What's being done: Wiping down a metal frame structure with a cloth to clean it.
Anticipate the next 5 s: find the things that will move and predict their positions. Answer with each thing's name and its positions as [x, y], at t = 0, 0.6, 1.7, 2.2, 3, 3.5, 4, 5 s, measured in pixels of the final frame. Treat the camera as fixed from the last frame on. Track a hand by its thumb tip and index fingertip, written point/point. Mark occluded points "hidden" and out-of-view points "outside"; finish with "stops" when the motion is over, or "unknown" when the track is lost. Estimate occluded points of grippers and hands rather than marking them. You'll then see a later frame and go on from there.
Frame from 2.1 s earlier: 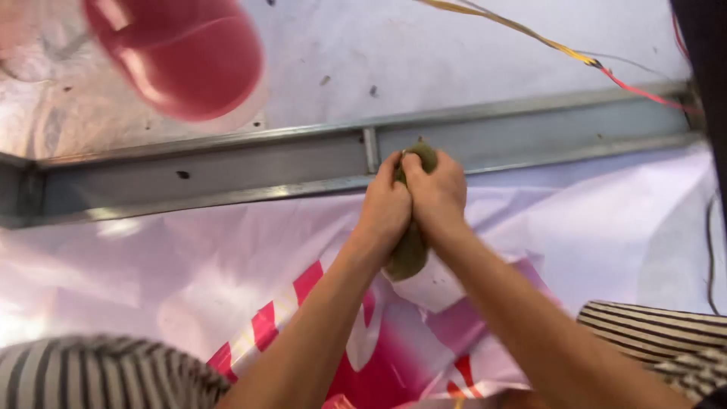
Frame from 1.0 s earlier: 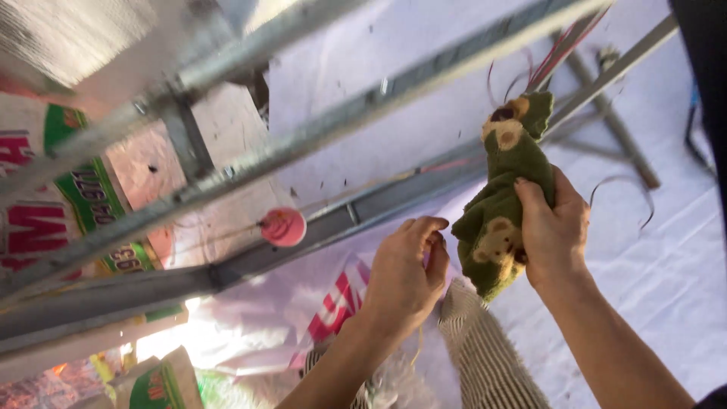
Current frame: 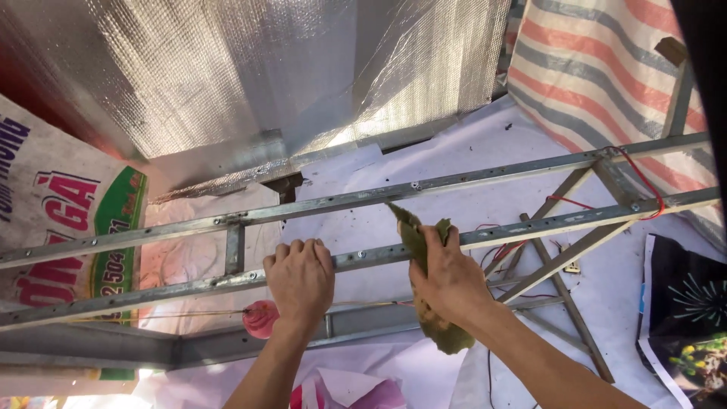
olive green cloth with bear print: [429, 278] [432, 280] [346, 296] [296, 316] [341, 300] [378, 288] [324, 297] [305, 304]
left hand: [319, 244]/[320, 252] [323, 245]/[320, 257] [309, 261]/[298, 225] [250, 267]/[243, 269] [269, 249]/[256, 272] stops
right hand: [416, 263]/[421, 231] [414, 263]/[424, 235] [336, 305]/[336, 255] [278, 321]/[278, 270] [324, 296]/[325, 238] [365, 279]/[365, 234] [316, 299]/[307, 250] [294, 302]/[290, 252]

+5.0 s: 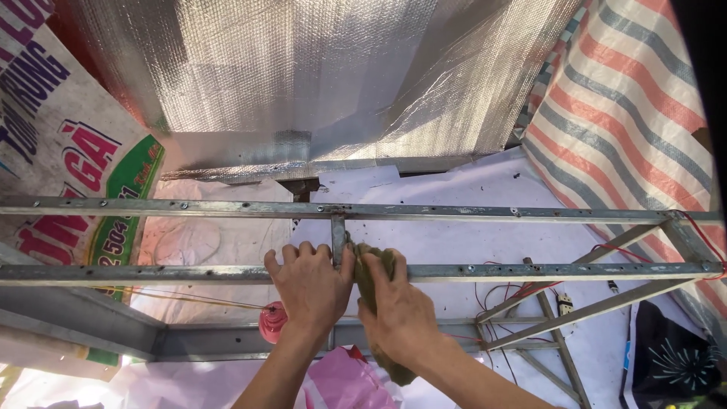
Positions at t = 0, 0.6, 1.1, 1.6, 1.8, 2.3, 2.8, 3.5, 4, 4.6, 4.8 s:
olive green cloth with bear print: [378, 307] [463, 307] [376, 312] [464, 304] [404, 306] [462, 299] [460, 309] [547, 328] [547, 342] [572, 342] [552, 339]
left hand: [349, 246]/[323, 262] [347, 244]/[321, 261] [351, 246]/[324, 260] [350, 244]/[325, 262] [350, 245]/[325, 259] [351, 243]/[330, 256] [381, 254]/[361, 226] [495, 277]/[477, 267] [508, 278]/[502, 298] [499, 274]/[494, 301] [506, 277]/[499, 301]
right hand: [365, 303]/[369, 251] [451, 289]/[462, 247] [366, 304]/[368, 254] [454, 291]/[462, 250] [397, 307]/[397, 245] [456, 290]/[461, 249] [450, 299]/[457, 257] [533, 330]/[539, 274] [527, 332]/[531, 278] [551, 329]/[543, 270] [536, 328]/[534, 273]

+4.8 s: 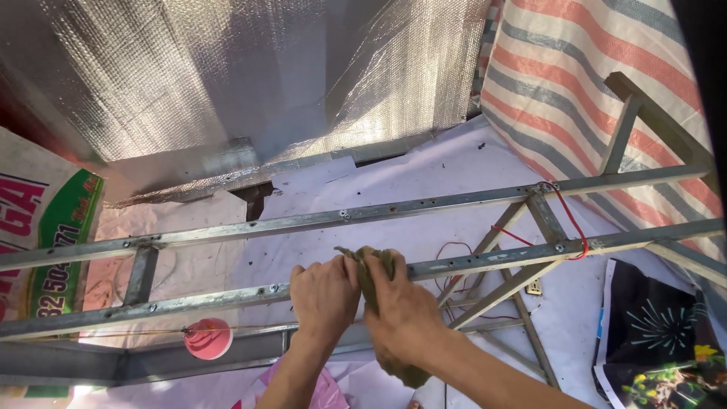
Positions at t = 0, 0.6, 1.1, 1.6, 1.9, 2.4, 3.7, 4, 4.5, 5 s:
olive green cloth with bear print: [384, 312] [512, 284] [393, 305] [374, 312] [434, 307] [522, 281] [522, 278] [518, 285] [508, 288] [470, 292]
left hand: [345, 258]/[344, 282] [337, 257]/[339, 281] [335, 258]/[337, 282] [335, 263]/[333, 286] [371, 254]/[358, 253] [458, 254]/[440, 271] [464, 252]/[437, 279] [464, 252]/[437, 280] [459, 249]/[438, 279] [455, 254]/[437, 276]
right hand: [371, 304]/[369, 251] [503, 277]/[510, 229] [381, 315]/[380, 235] [365, 323]/[363, 259] [421, 307]/[420, 239] [517, 269]/[535, 221] [518, 276]/[537, 219] [514, 282]/[532, 235] [497, 287]/[498, 228] [458, 286]/[472, 245]

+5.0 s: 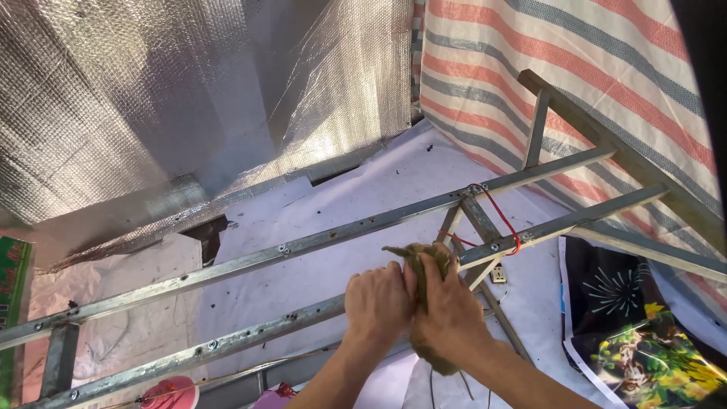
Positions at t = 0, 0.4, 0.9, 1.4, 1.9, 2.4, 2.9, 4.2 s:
olive green cloth with bear print: [427, 302] [469, 284] [473, 283] [437, 299] [446, 307] [381, 333] [339, 340] [388, 319]
left hand: [408, 266]/[395, 291] [413, 263]/[396, 287] [413, 260]/[399, 281] [408, 266]/[398, 277] [320, 286]/[316, 308] [319, 289]/[316, 311] [312, 289]/[302, 268] [320, 284]/[312, 268]
right hand: [415, 298]/[423, 255] [460, 283]/[461, 240] [469, 279]/[468, 232] [429, 294]/[426, 250] [438, 293]/[443, 254] [375, 323]/[376, 283] [332, 339]/[327, 286] [380, 316]/[377, 264]

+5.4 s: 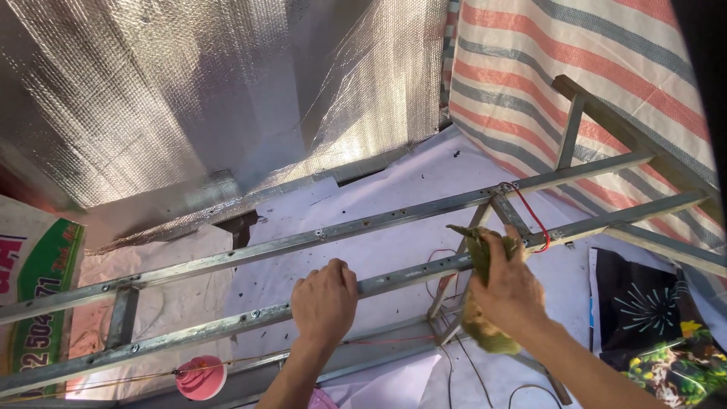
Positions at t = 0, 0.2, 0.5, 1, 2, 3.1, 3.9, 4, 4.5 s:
olive green cloth with bear print: [483, 287] [436, 300] [415, 308] [420, 295] [386, 318] [345, 327] [290, 326] [292, 327] [296, 323]
left hand: [343, 269]/[341, 275] [343, 268]/[341, 275] [342, 269]/[339, 278] [348, 262]/[348, 268] [349, 284]/[343, 269] [323, 299]/[317, 284] [260, 296]/[254, 308] [262, 296]/[254, 306] [265, 290]/[252, 307]
right hand: [475, 278]/[487, 232] [426, 293]/[430, 240] [405, 301]/[409, 254] [410, 287]/[413, 246] [375, 308]/[384, 265] [340, 326]/[344, 273] [285, 327]/[280, 278] [285, 328]/[282, 277] [289, 327]/[289, 274]

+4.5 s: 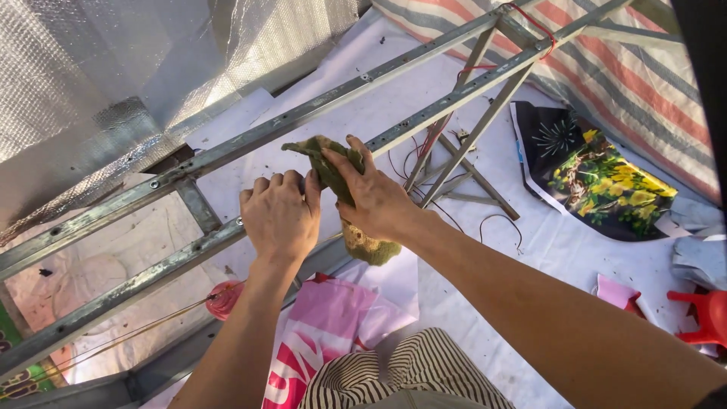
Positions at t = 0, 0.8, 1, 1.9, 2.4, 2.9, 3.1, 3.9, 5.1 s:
olive green cloth with bear print: [352, 198] [351, 203] [319, 223] [316, 223] [324, 225] [322, 222] [321, 224] [320, 224] [321, 231]
left hand: [313, 173]/[300, 198] [284, 213]/[247, 194] [290, 234]/[255, 192] [234, 226]/[237, 216] [231, 228]/[228, 230] [233, 217]/[219, 231] [228, 224]/[216, 230] [240, 229]/[226, 228] [237, 231]/[231, 237]
right hand: [346, 203]/[330, 153] [345, 207]/[331, 156] [316, 233]/[293, 181] [318, 231]/[291, 181] [320, 229]/[296, 182] [320, 227]/[294, 178] [321, 226]/[293, 179] [319, 222]/[292, 177] [315, 229]/[297, 182]

